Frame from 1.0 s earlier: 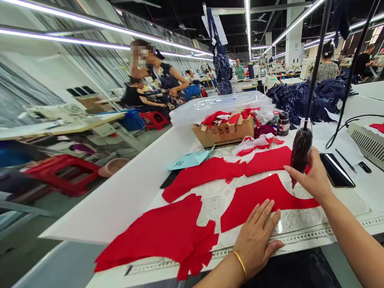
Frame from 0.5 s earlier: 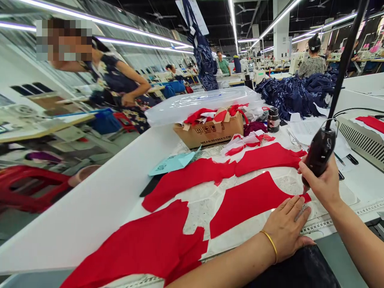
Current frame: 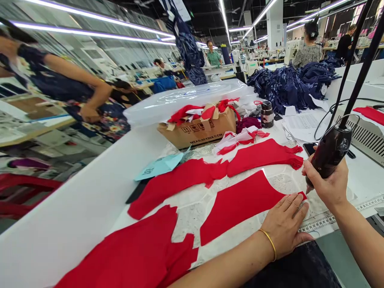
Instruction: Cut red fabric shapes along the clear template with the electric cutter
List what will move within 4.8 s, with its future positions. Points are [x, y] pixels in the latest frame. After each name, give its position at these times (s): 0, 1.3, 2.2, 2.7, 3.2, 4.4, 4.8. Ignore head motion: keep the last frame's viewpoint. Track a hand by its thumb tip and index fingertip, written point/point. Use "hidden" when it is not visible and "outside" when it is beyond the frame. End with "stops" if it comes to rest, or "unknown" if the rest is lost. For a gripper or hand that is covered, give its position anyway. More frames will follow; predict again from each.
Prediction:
black electric cutter: [331, 152] [281, 137] [273, 134] [272, 134] [276, 138] [189, 193] [184, 201]
left hand: [317, 240]/[307, 204] [272, 214]/[265, 188] [275, 216]/[267, 191] [275, 216]/[267, 191] [268, 244]/[257, 207] [259, 238]/[249, 209] [259, 238]/[250, 210]
right hand: [302, 161]/[313, 152] [264, 146]/[278, 142] [254, 141]/[267, 135] [253, 142]/[265, 138] [253, 144]/[269, 139] [162, 213]/[172, 198] [161, 217]/[168, 205]

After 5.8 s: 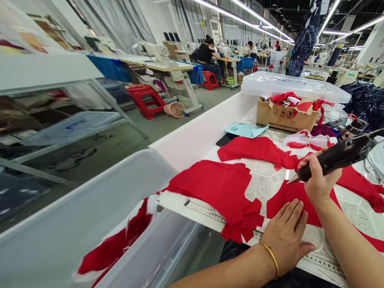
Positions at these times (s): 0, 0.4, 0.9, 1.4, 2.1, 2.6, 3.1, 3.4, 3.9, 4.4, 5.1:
black electric cutter: [336, 157] [332, 152] [332, 157] [332, 164] [344, 161] [347, 156] [346, 156] [360, 159] [371, 158] [378, 161] [383, 162]
left hand: [320, 250]/[307, 213] [319, 252]/[305, 213] [319, 251]/[304, 212] [319, 250]/[303, 212] [317, 247]/[304, 211] [314, 243]/[304, 211] [317, 247]/[302, 210] stops
right hand: [309, 154]/[320, 153] [305, 150]/[316, 150] [303, 155]/[312, 154] [299, 164]/[306, 163] [311, 160]/[318, 157] [319, 153]/[329, 154] [320, 153]/[329, 156] [332, 154]/[342, 156] [341, 154]/[352, 157] [347, 154]/[359, 157] [354, 155]/[368, 160]

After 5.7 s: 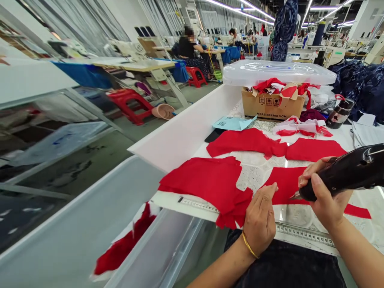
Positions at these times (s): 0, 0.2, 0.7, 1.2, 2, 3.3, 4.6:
black electric cutter: [348, 173] [340, 177] [331, 177] [348, 177] [373, 182] outside outside
left hand: [268, 201]/[278, 184] [261, 203]/[272, 186] [260, 204]/[272, 186] [263, 205]/[274, 186] [281, 210]/[293, 196] [322, 216]/[320, 193] [344, 228]/[341, 200]
right hand: [311, 172]/[321, 162] [299, 178]/[311, 166] [290, 177]/[300, 168] [310, 176]/[321, 170] [335, 176]/[345, 170] [366, 178]/[373, 173] [382, 181]/outside

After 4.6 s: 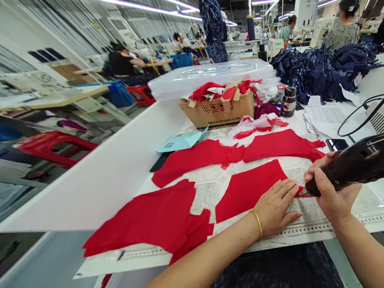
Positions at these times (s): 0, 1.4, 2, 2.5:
black electric cutter: [351, 166] [366, 166] [332, 163] hidden
red fabric piece with narrow strap: [252, 187] [264, 184] [258, 191] [222, 192]
left hand: [304, 216]/[301, 187] [248, 190]/[245, 179] [223, 198]/[218, 204] [186, 180]/[183, 182]
right hand: [311, 166]/[318, 169] [329, 164]/[339, 161] [306, 185]/[315, 173] unknown

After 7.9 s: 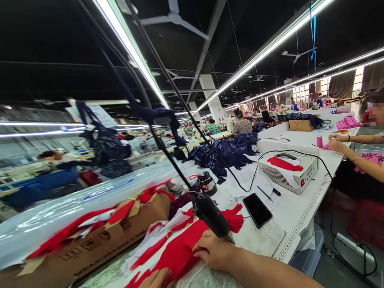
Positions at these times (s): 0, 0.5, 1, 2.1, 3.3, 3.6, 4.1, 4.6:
red fabric piece with narrow strap: [183, 246] [179, 250] [186, 251] [197, 243] outside outside outside outside
right hand: [191, 258]/[187, 257] [187, 260]/[193, 260] [199, 245]/[198, 251] [189, 259]/[200, 260] [204, 282]/[209, 280] [210, 269]/[213, 264] [211, 268]/[214, 261] [217, 257]/[215, 253]

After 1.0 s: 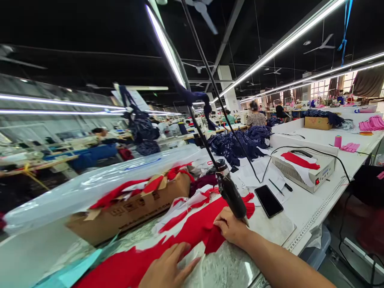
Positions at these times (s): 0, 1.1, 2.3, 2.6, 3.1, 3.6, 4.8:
red fabric piece with narrow strap: [201, 226] [211, 222] outside outside outside outside outside
left hand: [193, 256]/[189, 250] [219, 241]/[217, 243] outside outside outside outside outside
right hand: [214, 223]/[212, 228] [206, 233]/[215, 236] [217, 255]/[221, 255] [222, 246]/[224, 242] [223, 245]/[226, 239] [229, 236]/[227, 233] [185, 267]/[181, 268]

